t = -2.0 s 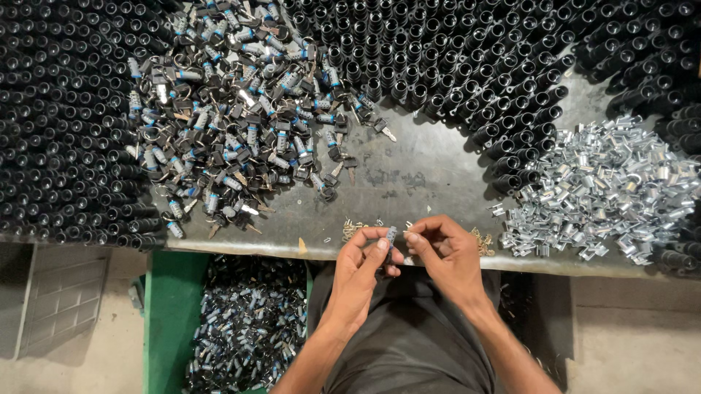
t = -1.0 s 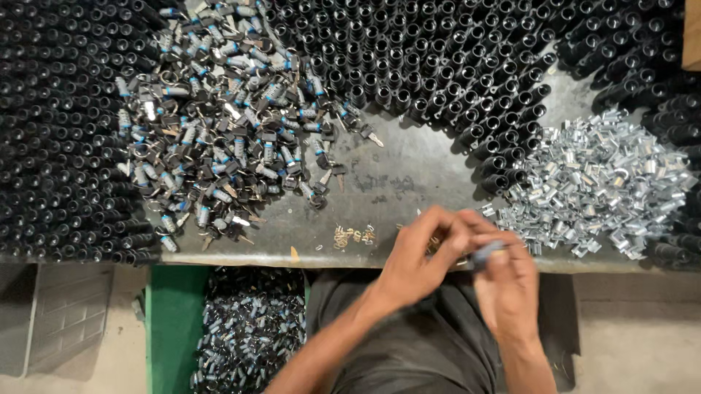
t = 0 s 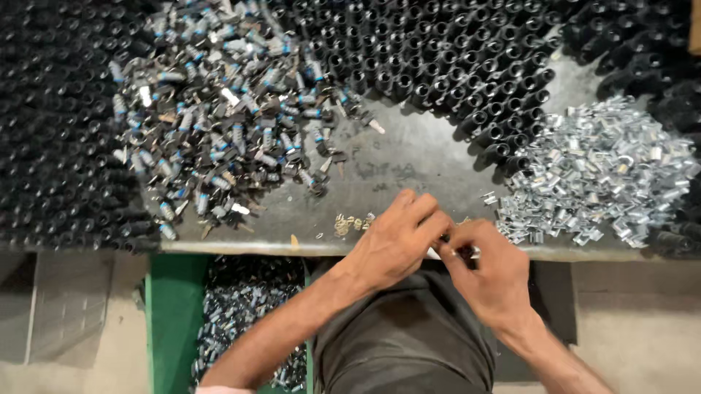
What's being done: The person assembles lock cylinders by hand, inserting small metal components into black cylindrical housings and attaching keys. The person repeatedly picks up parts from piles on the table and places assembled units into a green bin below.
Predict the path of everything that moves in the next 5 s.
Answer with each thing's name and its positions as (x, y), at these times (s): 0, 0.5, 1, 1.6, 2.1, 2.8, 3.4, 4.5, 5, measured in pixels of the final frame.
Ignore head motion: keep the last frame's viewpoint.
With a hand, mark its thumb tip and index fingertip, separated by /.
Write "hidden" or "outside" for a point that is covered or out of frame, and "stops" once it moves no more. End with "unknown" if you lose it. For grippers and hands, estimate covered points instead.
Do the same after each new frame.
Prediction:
grey lock core with blue band and keys: (307, 178) (307, 178) (306, 188) (392, 225) (430, 229) (434, 214) hidden hidden hidden
black cylindrical lock housing: hidden hidden hidden hidden hidden (415, 208) (408, 236) (528, 324) hidden
left hand: (424, 241)/(439, 229) (392, 249)/(378, 251) (312, 186)/(314, 177) (382, 230)/(387, 225) (414, 216)/(406, 222) (416, 209)/(410, 189) (407, 221)/(421, 210) (338, 134)/(317, 131) (351, 171)/(347, 163)
right hand: (441, 247)/(458, 242) (497, 308)/(494, 276) (404, 265)/(403, 257) (403, 230)/(413, 226) (431, 231)/(420, 218) (447, 224)/(436, 200) (423, 241)/(426, 228) (500, 283)/(501, 298) (399, 267)/(404, 218)

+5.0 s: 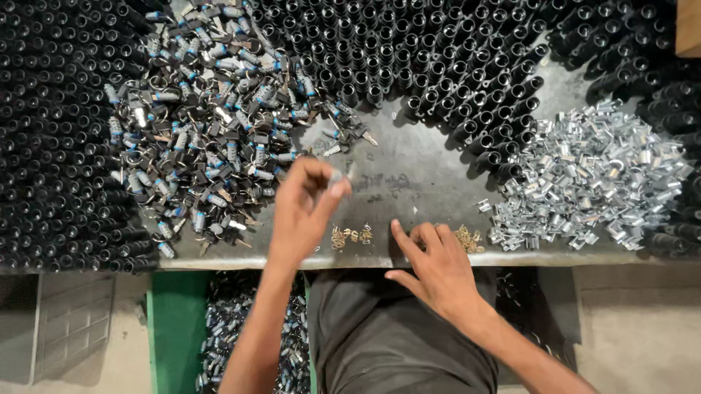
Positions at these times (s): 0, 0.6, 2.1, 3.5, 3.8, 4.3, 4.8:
grey lock core with blue band and keys: (336, 178) (396, 235) (454, 207) hidden hidden hidden hidden
grey lock core with blue band and keys: hidden hidden hidden (327, 145) (337, 178) (372, 233) (386, 242)
left hand: (340, 182)/(335, 174) (384, 239)/(392, 236) (418, 202)/(424, 183) (332, 150)/(325, 139) (327, 175)/(343, 167) (367, 241)/(372, 230) (378, 250)/(386, 242)
right hand: (393, 274)/(395, 226) (411, 242)/(416, 232) (463, 220)/(452, 196) (417, 255)/(423, 233) (387, 271)/(394, 236) (408, 249)/(403, 239) (409, 246)/(408, 238)

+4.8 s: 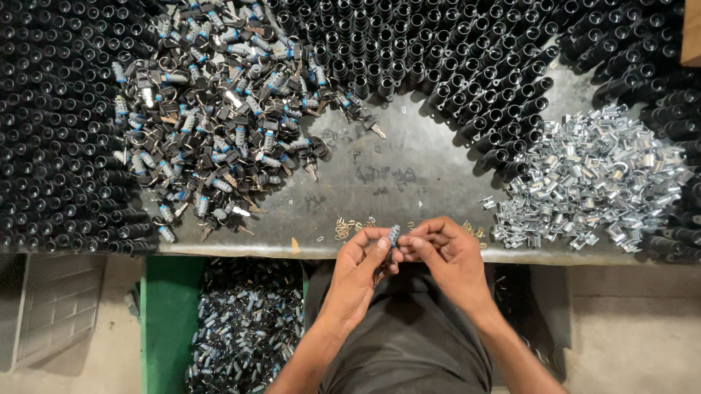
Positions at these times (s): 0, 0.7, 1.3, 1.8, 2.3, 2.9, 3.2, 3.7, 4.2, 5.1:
grey lock core with blue band and keys: (393, 235) (487, 241) (482, 232) (494, 243) (527, 226) hidden hidden hidden hidden hidden
black cylindrical lock housing: hidden hidden hidden hidden (509, 165) (439, 235) (427, 250) (552, 329) hidden hidden
left hand: (385, 242)/(393, 235) (474, 245)/(475, 242) (471, 236)/(475, 233) (481, 246)/(482, 243) (505, 174)/(501, 164) (431, 236)/(442, 224) (421, 245)/(439, 221) (320, 180)/(313, 161) (288, 153)/(283, 145) (341, 219)/(351, 211)
right hand: (415, 240)/(414, 233) (494, 247)/(502, 237) (495, 241)/(505, 234) (499, 246)/(494, 229) (534, 227)/(520, 213) (444, 246)/(452, 233) (434, 248)/(440, 238) (536, 296)/(524, 300) (397, 248)/(396, 224) (377, 222)/(373, 210)

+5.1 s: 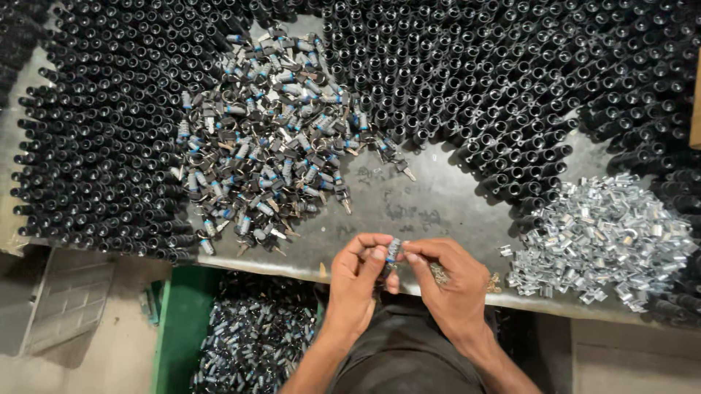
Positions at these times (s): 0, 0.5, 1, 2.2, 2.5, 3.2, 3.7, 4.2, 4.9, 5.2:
grey lock core with blue band and keys: (393, 250) (403, 244) (424, 252) hidden hidden hidden hidden hidden hidden hidden
black cylindrical lock housing: hidden hidden hidden (429, 254) (442, 264) (560, 362) hidden hidden hidden hidden
grey lock core with blue band and keys: hidden hidden hidden hidden hidden hidden (328, 194) (402, 257) (390, 256) (408, 266)
left hand: (380, 251)/(388, 243) (393, 248)/(398, 237) (412, 257)/(409, 248) (422, 250)/(440, 240) (420, 272)/(430, 260) (369, 245)/(384, 230) (334, 199)/(326, 187) (390, 256)/(400, 250) (380, 264)/(389, 254) (399, 274)/(407, 265)
right hand: (414, 257)/(412, 245) (419, 253)/(425, 244) (434, 259)/(437, 246) (441, 265)/(447, 251) (435, 273)/(451, 266) (526, 316)/(517, 326) (418, 302)/(421, 274) (434, 276)/(433, 264) (431, 280)/(431, 275) (436, 269)/(436, 263)

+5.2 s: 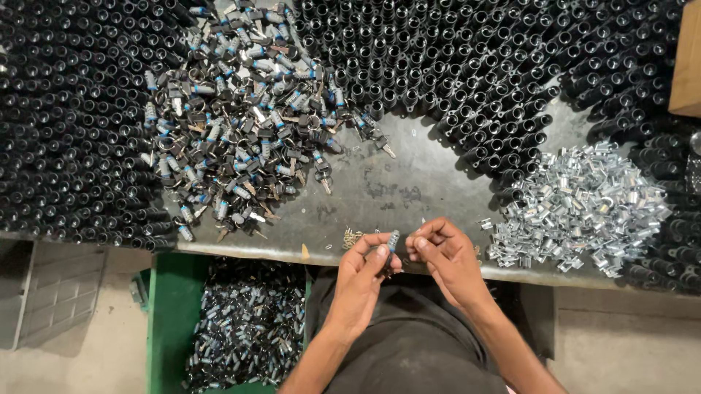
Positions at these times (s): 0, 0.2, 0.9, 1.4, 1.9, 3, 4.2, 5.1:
grey lock core with blue band and keys: (392, 241) (397, 241) (400, 240) (434, 232) (448, 218) hidden hidden hidden
grey lock core with blue band and keys: hidden hidden hidden hidden hidden hidden (388, 238) (428, 240)
left hand: (383, 249)/(392, 239) (389, 249)/(396, 239) (394, 251)/(398, 236) (411, 213)/(411, 211) (386, 119)/(378, 113) (389, 248)/(407, 236) (376, 240)/(389, 234) (418, 240)/(419, 239)
right hand: (421, 242)/(421, 237) (418, 243)/(420, 235) (415, 244)/(419, 235) (443, 229)/(428, 219) (446, 220)/(435, 213) (406, 248)/(416, 241) (418, 255)/(417, 241) (434, 242)/(424, 233)

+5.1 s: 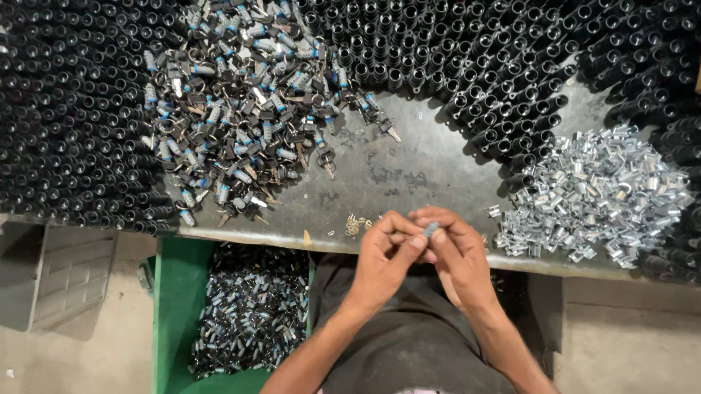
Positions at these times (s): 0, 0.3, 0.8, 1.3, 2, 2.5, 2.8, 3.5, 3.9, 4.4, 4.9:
grey lock core with blue band and keys: (430, 230) (474, 207) (425, 220) hidden hidden hidden hidden hidden hidden hidden hidden
black cylindrical lock housing: hidden (404, 88) (393, 222) (393, 241) (500, 302) (463, 285) hidden hidden hidden hidden hidden
grey lock core with blue band and keys: hidden hidden hidden hidden hidden hidden (324, 129) (378, 232) (404, 239) (452, 232) (471, 218)
left hand: (420, 229)/(421, 228) (407, 94)/(396, 84) (411, 223)/(404, 207) (391, 237)/(405, 221) (465, 324)/(470, 262) (331, 127)/(308, 127) (327, 126)/(313, 126) (369, 223)/(387, 223) (394, 241)/(403, 237) (427, 185)/(419, 190) (437, 130)/(436, 115)
right hand: (437, 231)/(427, 222) (475, 216)/(463, 206) (434, 229)/(426, 209) (407, 248)/(406, 237) (509, 291)/(504, 280) (469, 270)/(464, 271) (500, 291)/(502, 300) (416, 265)/(412, 254) (413, 244)/(421, 240) (457, 229)/(445, 220) (470, 218)/(456, 208)

